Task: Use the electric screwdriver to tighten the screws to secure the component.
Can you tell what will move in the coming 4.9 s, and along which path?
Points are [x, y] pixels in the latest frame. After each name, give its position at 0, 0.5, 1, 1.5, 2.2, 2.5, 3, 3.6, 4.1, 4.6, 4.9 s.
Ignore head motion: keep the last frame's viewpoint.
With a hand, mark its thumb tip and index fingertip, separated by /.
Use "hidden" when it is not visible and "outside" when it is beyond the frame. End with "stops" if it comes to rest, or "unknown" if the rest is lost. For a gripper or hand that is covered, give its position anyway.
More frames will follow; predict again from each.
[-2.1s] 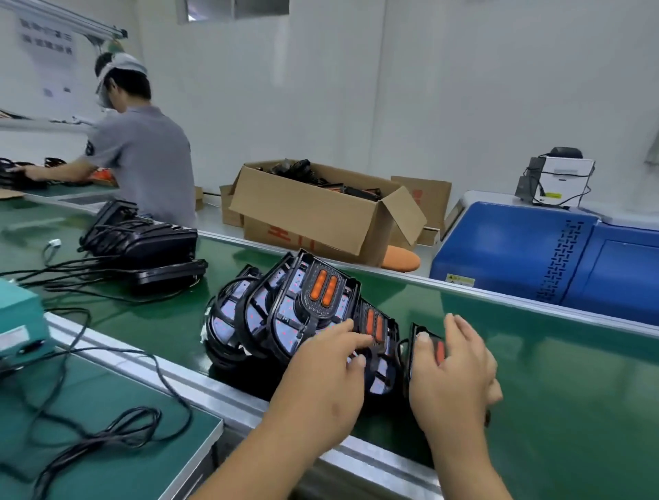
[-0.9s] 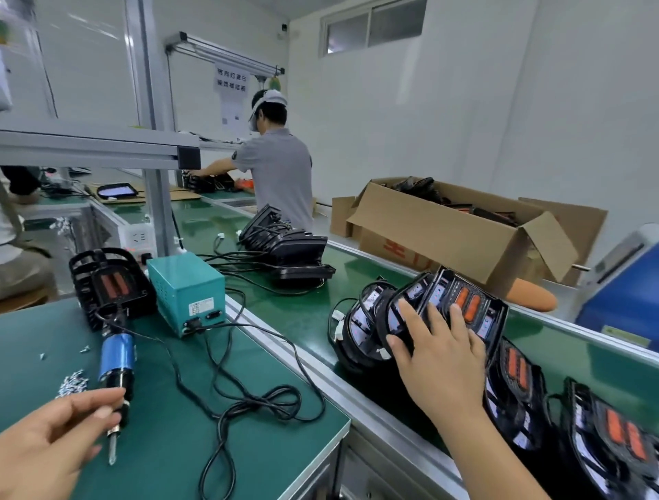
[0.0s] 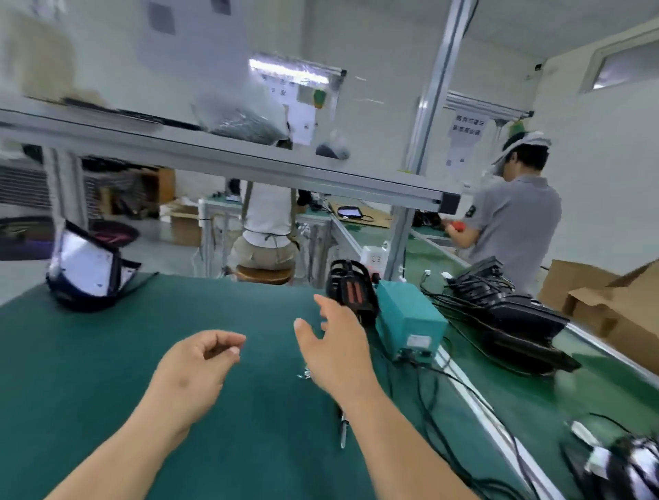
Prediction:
black lamp housing with white LED board and cable: [84, 264] [84, 264] [74, 260] [101, 276] [197, 335] [202, 353] [205, 354] [205, 354] [208, 359] [204, 354] [197, 350]
black cover frame with two orange strips: [352, 289] [352, 289] [352, 289] [352, 289] [352, 289] [352, 289] [345, 279] [329, 258] [229, 351] [221, 348] [212, 343]
left hand: [231, 352]/[245, 344] [108, 349]/[117, 342] [69, 274]/[56, 294] [109, 318]/[112, 318] [165, 332]/[189, 331] [176, 337]/[202, 334] [180, 334]/[205, 334] [177, 331]/[205, 332] [176, 329]/[211, 336] [172, 328]/[207, 332] [186, 348]/[194, 325]
right hand: [296, 318]/[314, 291] [165, 347]/[182, 327] [165, 349]/[170, 336] [174, 326]/[182, 323] [226, 338]/[213, 334] [257, 304]/[262, 306] [328, 303]/[332, 301] [322, 272]/[317, 281] [269, 310]/[253, 311] [256, 310]/[242, 314] [246, 310]/[235, 297]

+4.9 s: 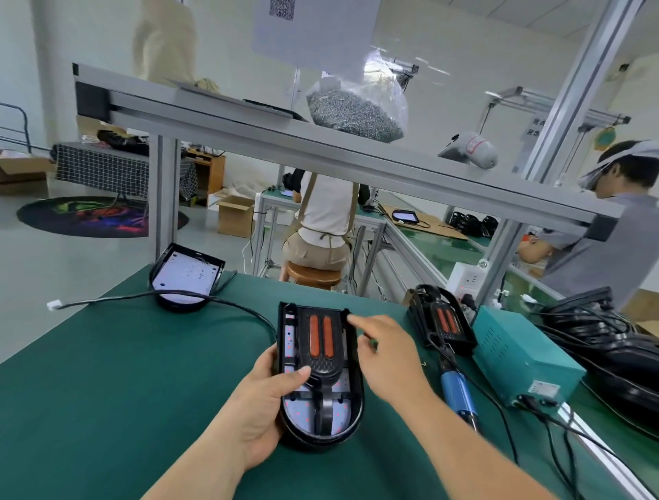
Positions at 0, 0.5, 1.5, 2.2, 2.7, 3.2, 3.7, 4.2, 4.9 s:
black lamp housing with white LED board and cable: [319, 378] [316, 376] [293, 373] [328, 412] [325, 413] [324, 415] [319, 394] [312, 384] [339, 389]
black cover frame with two orange strips: [321, 366] [320, 366] [298, 366] [339, 399] [339, 401] [338, 402] [333, 384] [321, 375] [355, 380]
left hand: [312, 377]/[308, 345] [322, 369]/[313, 349] [288, 345]/[280, 332] [334, 395]/[329, 380] [336, 400]/[336, 390] [336, 402]/[337, 393] [343, 419]/[337, 390] [321, 387]/[327, 380] [348, 416]/[343, 358]
right hand: [361, 334]/[347, 317] [354, 354]/[321, 364] [311, 406]/[314, 383] [340, 376]/[330, 375] [338, 376]/[331, 377] [340, 377]/[330, 379] [331, 377]/[328, 374] [313, 412]/[327, 372] [323, 386]/[351, 372]

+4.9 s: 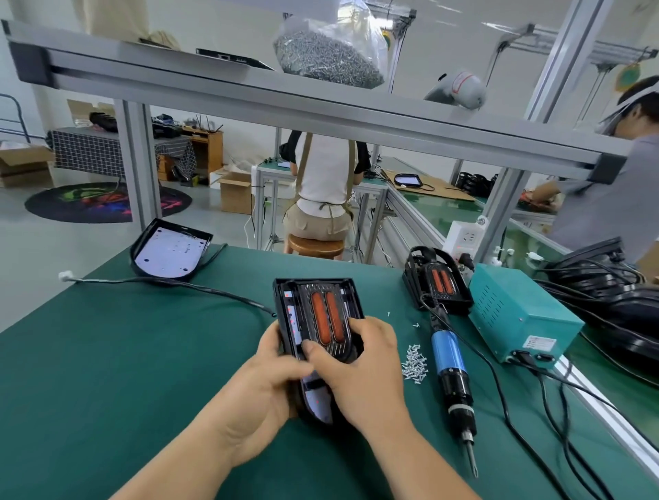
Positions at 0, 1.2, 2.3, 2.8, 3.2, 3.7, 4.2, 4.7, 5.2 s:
black lamp housing with white LED board and cable: [320, 353] [314, 349] [326, 389] [320, 396] [325, 404] stops
black cover frame with two orange strips: [327, 342] [314, 341] [350, 392] [361, 396] [418, 399] stops
blue and black electric screwdriver: [450, 359] [450, 359] [450, 361] [504, 339] [513, 344] [504, 351] [521, 350] [528, 356] [531, 356]
left hand: [321, 378]/[320, 322] [325, 386]/[322, 342] [322, 362]/[294, 303] [293, 379]/[299, 331] [309, 338]/[300, 299] [398, 364]/[397, 360] [395, 332]/[399, 338] [388, 347]/[389, 379] [390, 347]/[395, 377]
right hand: [300, 350]/[328, 335] [334, 317]/[325, 334] [426, 367]/[454, 371] [499, 316]/[479, 326] [509, 315]/[493, 315] [522, 319]/[495, 321] [528, 314]/[511, 316] [564, 322]/[527, 328] [570, 324]/[528, 327]

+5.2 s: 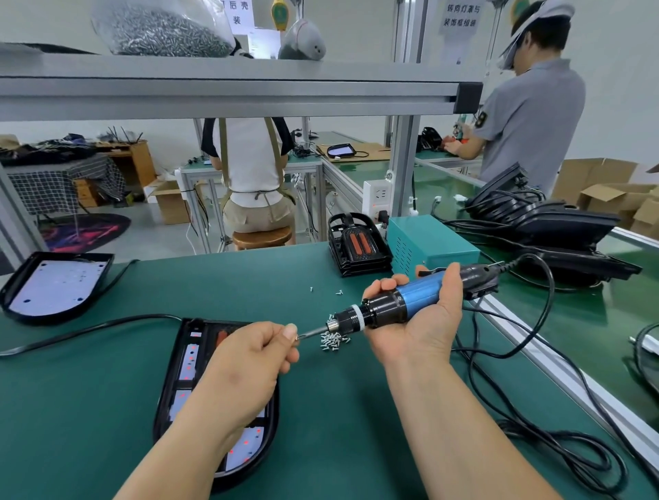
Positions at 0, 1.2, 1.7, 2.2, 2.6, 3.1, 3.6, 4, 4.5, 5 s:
black lamp housing with white LED board and cable: [217, 400] [217, 400] [217, 400] [230, 395] [243, 387] [245, 387] [245, 388] [249, 387] [242, 394] [245, 394]
black cover frame with two orange strips: [214, 373] [214, 373] [214, 373] [221, 387] [228, 384] [227, 386] [232, 385] [244, 381] [221, 387] [213, 390]
blue and black electric screwdriver: [417, 296] [410, 281] [410, 289] [401, 290] [427, 278] [414, 280] [413, 281] [384, 290] [331, 292] [296, 299]
small silver screw: [297, 338] [288, 337] [283, 338] [281, 338] [298, 317] [297, 324] [298, 325] [291, 328] [268, 346] [250, 348]
left hand: [287, 323]/[295, 351] [277, 314]/[280, 356] [258, 291]/[272, 312] [236, 387]/[244, 369] [254, 378]/[244, 336] [256, 377]/[249, 334] [260, 378]/[251, 331] [259, 376]/[254, 337] [240, 382]/[250, 377] [241, 380]/[242, 347]
right hand: [446, 256]/[416, 269] [419, 240]/[416, 228] [424, 246]/[416, 269] [421, 245]/[410, 267] [447, 229]/[439, 229] [426, 238]/[430, 238] [429, 237]/[429, 239] [397, 242]/[407, 235] [342, 250]/[353, 251] [321, 253]/[330, 256]

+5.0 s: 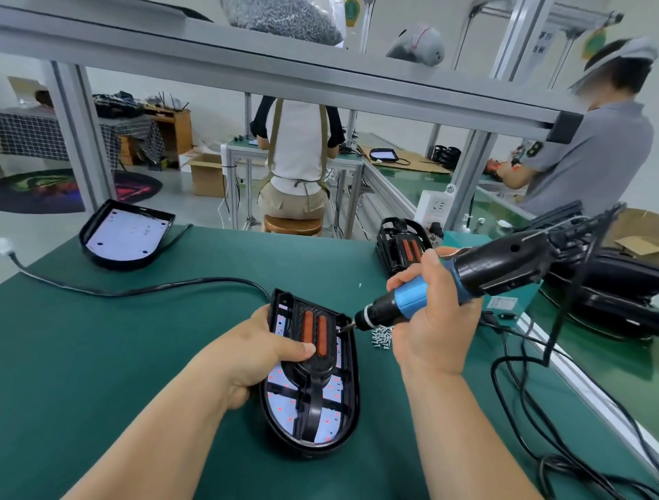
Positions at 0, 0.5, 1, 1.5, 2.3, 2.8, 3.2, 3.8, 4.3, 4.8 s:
black lamp housing with white LED board and cable: [311, 373] [311, 374] [311, 374] [310, 375] [310, 375] [311, 375] [310, 375] [310, 375] [309, 374] [291, 365]
black cover frame with two orange strips: [313, 363] [313, 363] [313, 363] [313, 364] [313, 364] [313, 363] [313, 363] [312, 363] [312, 364] [294, 355]
blue and black electric screwdriver: [418, 294] [397, 266] [404, 270] [406, 271] [406, 271] [406, 272] [407, 274] [410, 274] [426, 287] [449, 322]
left hand: [305, 359]/[305, 328] [308, 361]/[307, 330] [307, 360]/[307, 332] [308, 360]/[308, 334] [307, 360]/[307, 333] [307, 360]/[307, 334] [308, 359]/[308, 334] [307, 359]/[307, 334] [305, 359]/[310, 336] [290, 351]/[293, 327]
right hand: [425, 254]/[433, 258] [385, 227]/[391, 232] [394, 234]/[401, 236] [399, 233]/[411, 234] [394, 235]/[407, 241] [393, 236]/[409, 242] [397, 236]/[411, 242] [403, 234]/[417, 242] [426, 247]/[438, 252] [456, 286]/[453, 301]

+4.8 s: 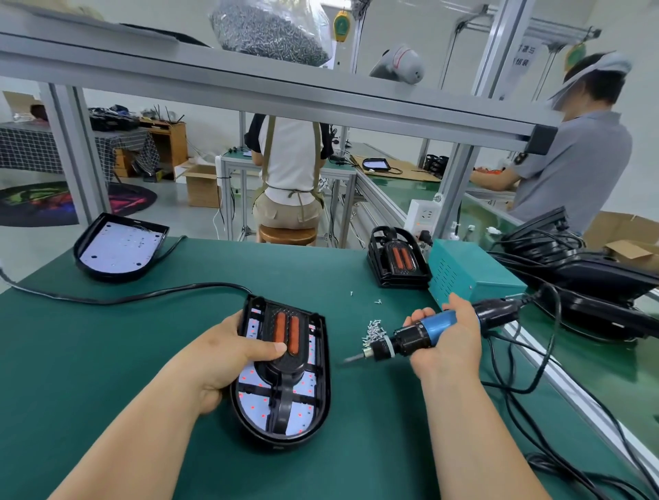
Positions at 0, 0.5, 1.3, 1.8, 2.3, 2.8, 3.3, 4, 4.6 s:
blue and black electric screwdriver: [437, 328] [426, 336] [429, 332] [436, 318] [434, 316] [433, 316] [434, 315] [436, 313] [391, 310]
small silver screw: hidden hidden hidden [323, 323] [318, 326] [316, 327] [316, 326] [312, 327] [267, 371]
left hand: [280, 358]/[283, 335] [300, 303]/[293, 278] [346, 307]/[354, 314] [312, 325]/[315, 295] [307, 320]/[306, 291] [308, 320]/[298, 290] [308, 320]/[297, 295] [281, 290]/[284, 272] [272, 343]/[281, 342]
right hand: [442, 293]/[440, 307] [420, 303]/[421, 317] [427, 300]/[428, 312] [449, 285]/[438, 295] [445, 283]/[434, 293] [445, 282]/[431, 293] [446, 281]/[435, 291] [450, 278]/[437, 288] [395, 272]/[391, 276]

